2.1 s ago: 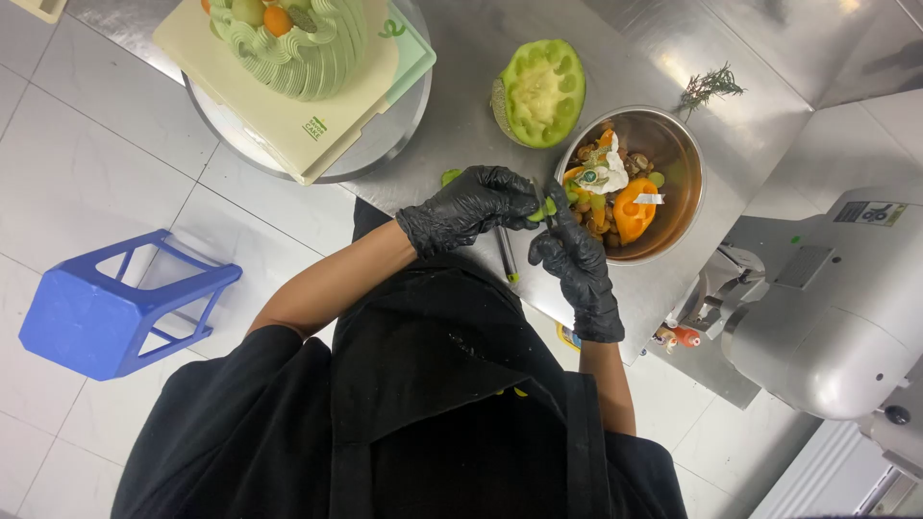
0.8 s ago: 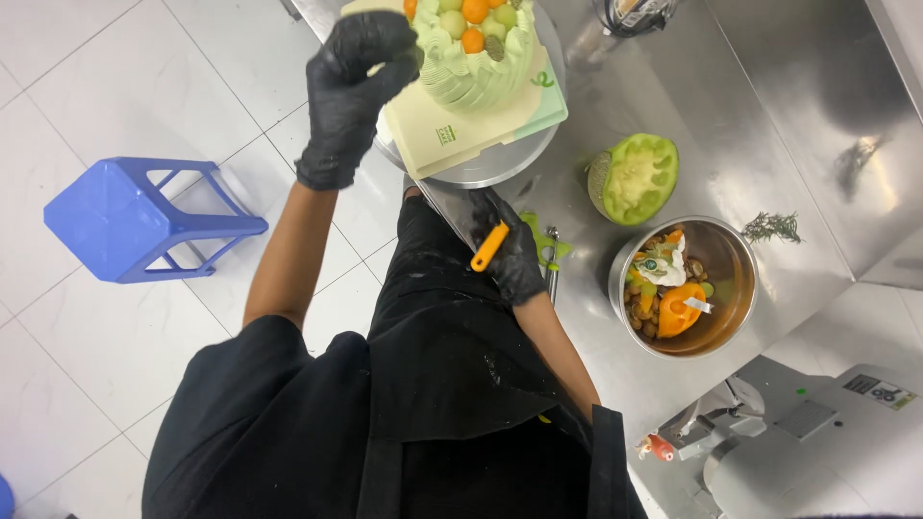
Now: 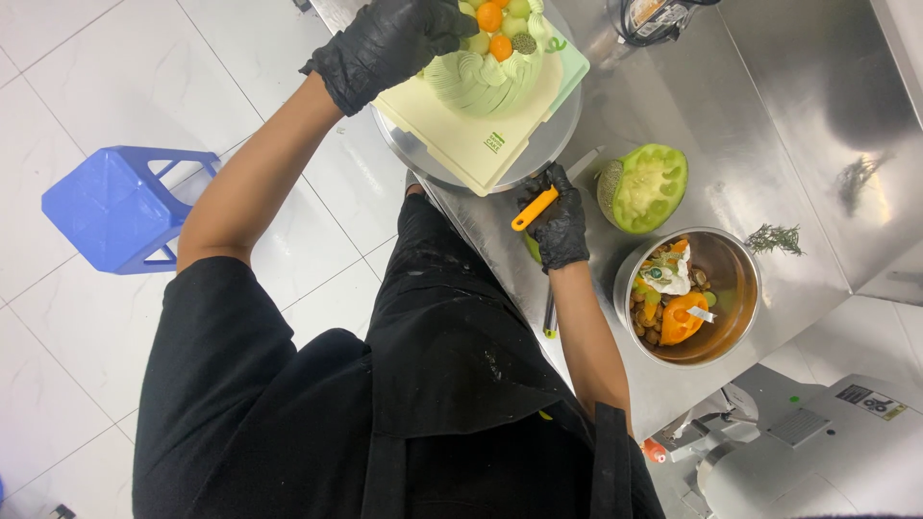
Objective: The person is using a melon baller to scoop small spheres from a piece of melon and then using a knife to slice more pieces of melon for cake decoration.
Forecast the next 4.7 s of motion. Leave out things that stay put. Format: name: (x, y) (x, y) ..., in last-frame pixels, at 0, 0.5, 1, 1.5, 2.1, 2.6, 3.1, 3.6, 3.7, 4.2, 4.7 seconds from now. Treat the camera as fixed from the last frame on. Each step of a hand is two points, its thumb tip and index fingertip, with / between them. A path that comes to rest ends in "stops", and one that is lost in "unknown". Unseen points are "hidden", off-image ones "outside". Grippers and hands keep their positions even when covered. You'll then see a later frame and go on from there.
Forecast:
orange-handled knife: (554, 193) (561, 185) (581, 213) (688, 314) (688, 336) stops
metal melon baller: (549, 306) (549, 306) (549, 306) (549, 306) (565, 286) (553, 296) (549, 291) (555, 286) (560, 289) (582, 295) (559, 285)
green melon rind slice: (532, 248) (532, 248) (532, 248) (546, 254) (548, 248) (557, 252) (558, 255) (557, 263) (558, 253) (551, 240) (546, 259)
green frosted cake on board: (483, 72) (478, 79) (488, 80) (480, 108) stops
round metal turntable: (542, 147) (540, 148) (551, 144) (579, 176) stops
left hand: (459, 47)/(472, 22) (465, 57)/(471, 43) (467, 60)/(492, 29) (542, 251)/(537, 198) (532, 240)/(534, 234) (536, 247)/(540, 238) (542, 253)/(545, 243) (545, 248)/(548, 240) (542, 246)/(541, 238) (547, 273)/(543, 279) (554, 238)/(558, 233)
right hand: (557, 166)/(548, 168) (564, 157)/(551, 155) (570, 190)/(555, 177) (661, 332)/(684, 320) (558, 298)/(581, 275) (547, 301)/(563, 274) (548, 292)/(556, 278) (558, 298)/(556, 286) (557, 288)/(559, 290) (572, 281)/(566, 278) (560, 285)/(560, 285)

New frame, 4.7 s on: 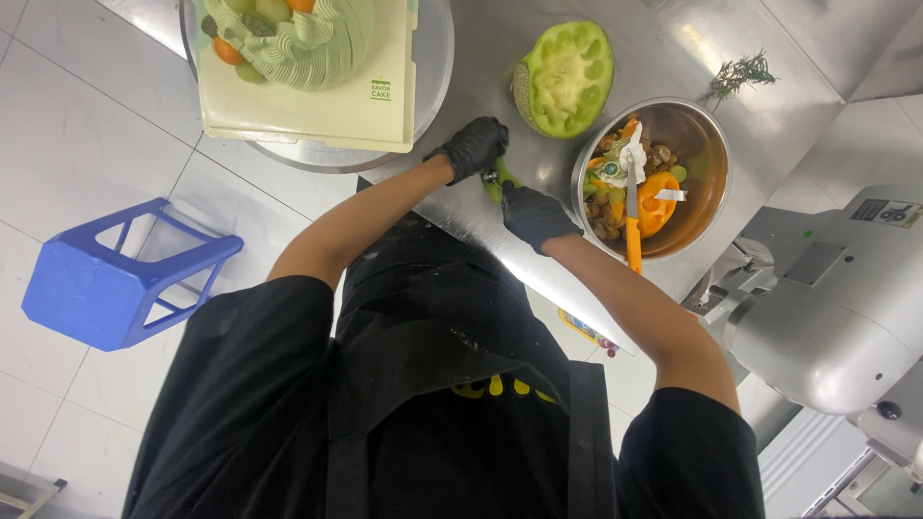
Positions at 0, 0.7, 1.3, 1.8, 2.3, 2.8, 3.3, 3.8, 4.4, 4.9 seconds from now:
metal melon baller: (512, 202) (520, 199) (514, 202) (505, 204) (510, 202) (530, 206) (526, 194) (522, 203) (512, 208) (536, 210)
green melon rind slice: (498, 179) (486, 194) (501, 165) (499, 162) (506, 167) (501, 157) (502, 179) (492, 151) (494, 140) (499, 132)
left hand: (498, 154)/(500, 145) (515, 179)/(524, 178) (488, 151)/(478, 141) (479, 174)/(472, 170) (481, 160)/(482, 155) (504, 185)/(509, 190) (511, 155)/(514, 146) (500, 182)/(503, 195) (498, 163)/(501, 164) (487, 150)/(498, 143)
right hand: (509, 203)/(514, 201) (519, 204)/(509, 180) (502, 200)/(504, 194) (497, 202)/(503, 197) (507, 200)/(513, 187) (510, 197)/(516, 201) (521, 188)/(525, 187) (503, 195)/(508, 196) (498, 186)/(493, 198) (533, 177)/(522, 198)

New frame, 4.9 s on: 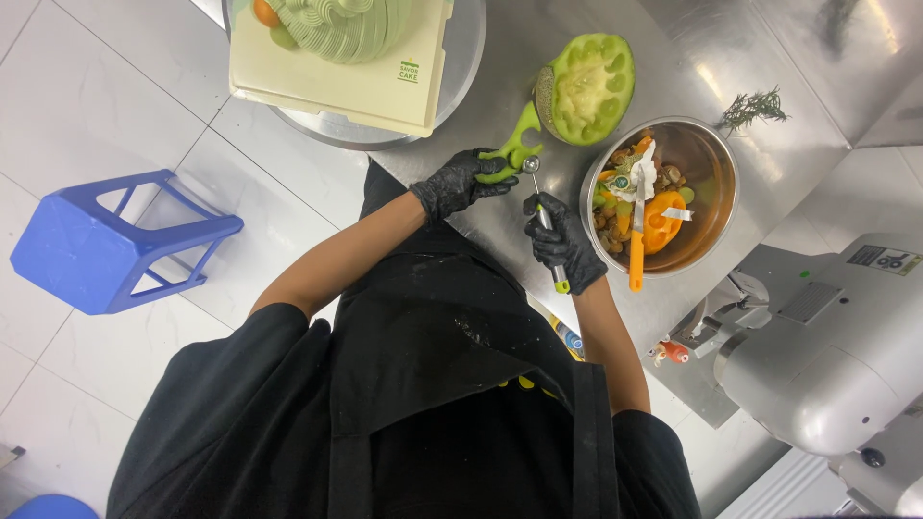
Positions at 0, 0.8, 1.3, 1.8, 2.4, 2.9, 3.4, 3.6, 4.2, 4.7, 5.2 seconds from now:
metal melon baller: (545, 225) (576, 204) (575, 220) (548, 209) (513, 237) (510, 233) (521, 217) (523, 221) (521, 238) (518, 232) (517, 224)
green melon rind slice: (513, 147) (516, 187) (523, 193) (503, 175) (497, 184) (496, 186) (505, 200) (503, 189) (513, 208) (509, 200) (499, 200)
round melon rind disc: hidden (545, 190) (557, 208) (536, 191) stops
left hand: (501, 163)/(511, 157) (534, 179)/(549, 172) (541, 190)/(550, 186) (513, 157)/(528, 156) (494, 173)/(495, 165) (498, 177)/(498, 166) (517, 186)/(526, 183) (512, 181)/(512, 176) (508, 254)/(507, 257) (503, 205)/(501, 205) (495, 200)/(498, 191)
right hand: (545, 193)/(533, 212) (549, 195)/(554, 186) (564, 201)/(562, 207) (530, 198)/(543, 183) (504, 238)/(508, 220) (505, 233)/(513, 226) (524, 221)/(526, 218) (518, 229)/(527, 229) (514, 229)/(515, 236) (511, 224)/(518, 230) (512, 221)/(521, 224)

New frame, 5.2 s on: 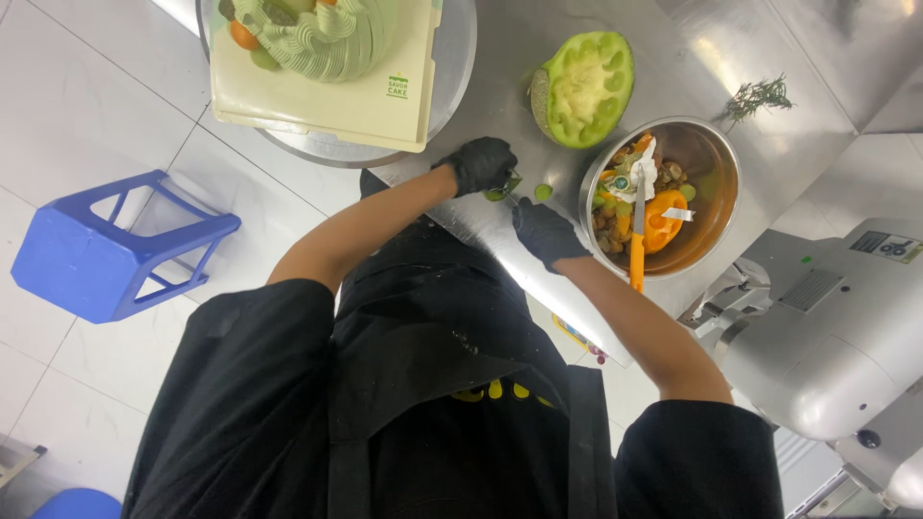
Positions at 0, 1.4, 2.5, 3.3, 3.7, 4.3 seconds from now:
metal melon baller: (522, 213) (507, 224) (511, 227) (513, 206) (519, 219) (519, 200)
green melon rind slice: (503, 187) (497, 183) (500, 167) (503, 162) (512, 160) (517, 156)
left hand: (499, 187)/(502, 177) (506, 146)/(513, 124) (496, 164)/(497, 161) (498, 159)/(501, 155) (510, 157)/(510, 146) (514, 145)/(517, 146)
right hand: (517, 210)/(526, 213) (494, 211)/(498, 211) (495, 198)/(489, 218) (502, 197)/(502, 197) (509, 184)/(506, 205) (508, 198)/(518, 195)

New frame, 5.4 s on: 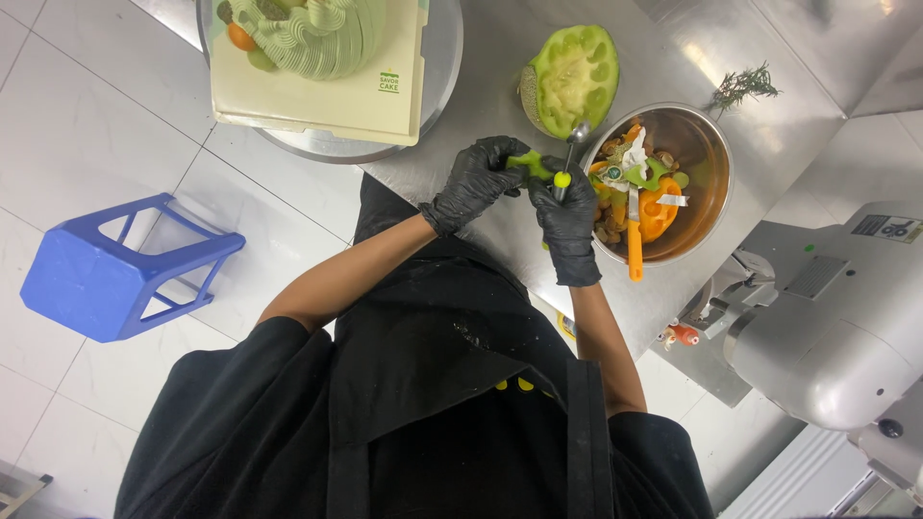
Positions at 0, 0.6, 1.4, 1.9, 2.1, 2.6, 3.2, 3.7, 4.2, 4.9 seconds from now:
orange-handled knife: (633, 219) (633, 219) (633, 219) (633, 219) (633, 219) (633, 219) (633, 219) (633, 219) (648, 246) (565, 207)
metal melon baller: (561, 186) (575, 199) (719, 270) (782, 291) (737, 281) (590, 239) (628, 241) (661, 224) stops
scooped green melon half: (570, 82) (570, 82) (570, 82) (570, 82) (570, 82) (570, 82) (581, 80) (524, 133) (498, 174) (505, 168)
green melon rind slice: (529, 164) (536, 166) (603, 176) (623, 168) stops
round melon rind disc: hidden (545, 183) (610, 205) (631, 210) (593, 207) (533, 205) stops
left hand: (521, 170)/(525, 150) (528, 176)/(530, 156) (590, 174)/(599, 161) (613, 214)/(629, 205) (569, 204)/(586, 197) (534, 143)/(527, 123) (566, 98)/(532, 67) (483, 153)/(486, 91) (458, 192)/(475, 134) (458, 172)/(488, 117)
right hand: (537, 179)/(548, 161) (539, 190)/(554, 181) (618, 222)/(622, 207) (628, 226)/(632, 213) (589, 221)/(593, 213) (536, 220)/(540, 208) (562, 244)/(577, 214) (581, 249)/(595, 228) (651, 265)/(651, 266) (559, 225)/(570, 201)

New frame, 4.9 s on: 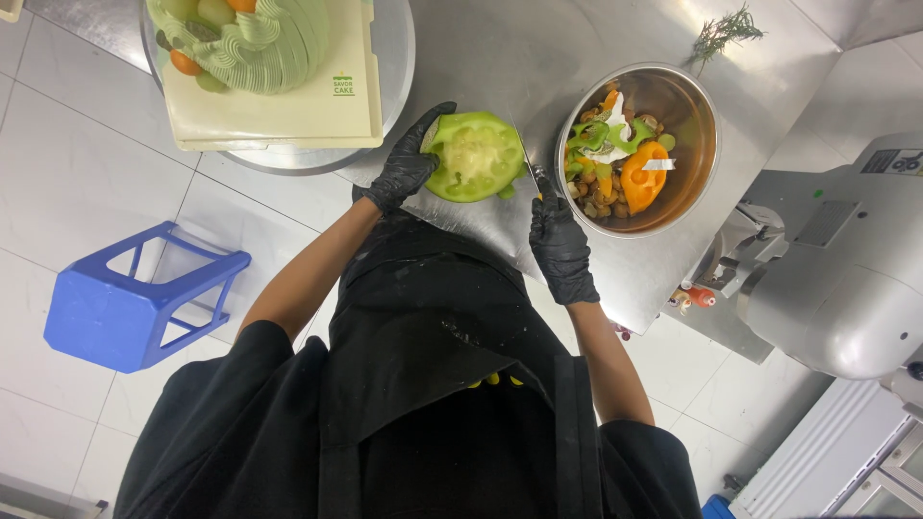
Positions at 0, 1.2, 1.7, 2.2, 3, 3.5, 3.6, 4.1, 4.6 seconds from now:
orange-handled knife: (539, 187) (528, 181) (539, 192) (534, 195) (529, 195) (519, 202) (515, 198) (508, 200) (502, 203)
left hand: (430, 165)/(451, 107) (447, 157)/(475, 114) (451, 168)/(462, 129) (448, 172)/(460, 135) (452, 168)/(461, 132) (452, 157)/(458, 127) (452, 157)/(458, 125) (451, 148)/(452, 126) (439, 165)/(443, 152)
right hand: (537, 207)/(545, 181) (531, 202)/(533, 195) (538, 224)/(534, 207) (526, 218)/(517, 212) (523, 228)/(516, 227) (504, 216)/(495, 207) (503, 215)/(496, 207) (481, 213)/(478, 194) (503, 192)/(500, 184)

